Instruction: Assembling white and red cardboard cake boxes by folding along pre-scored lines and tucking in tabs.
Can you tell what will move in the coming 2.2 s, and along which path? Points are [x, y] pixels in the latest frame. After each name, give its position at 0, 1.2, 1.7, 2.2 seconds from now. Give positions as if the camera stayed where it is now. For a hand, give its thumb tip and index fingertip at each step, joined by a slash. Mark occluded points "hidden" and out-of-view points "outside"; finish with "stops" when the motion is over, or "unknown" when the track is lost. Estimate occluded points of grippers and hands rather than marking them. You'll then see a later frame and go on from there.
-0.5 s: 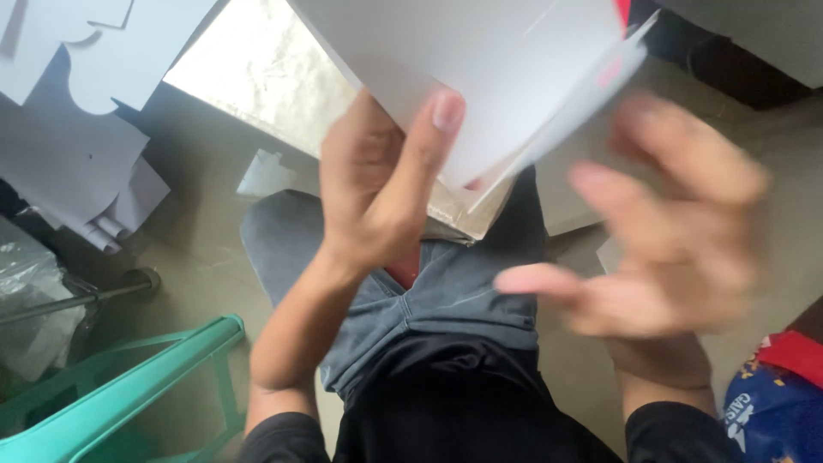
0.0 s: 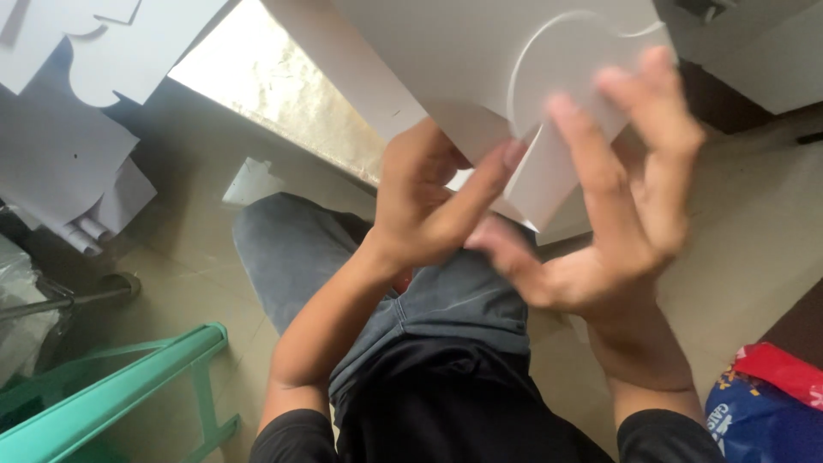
white cardboard cake box: [482, 71] [343, 104] [290, 193] [290, 216]
left hand: [506, 161]/[507, 139] [525, 196]/[523, 173] [484, 213]/[482, 174] [446, 276]/[471, 253]
right hand: [490, 218]/[565, 105] [583, 171]/[552, 147] [542, 157]/[509, 144] [512, 195]/[481, 182]

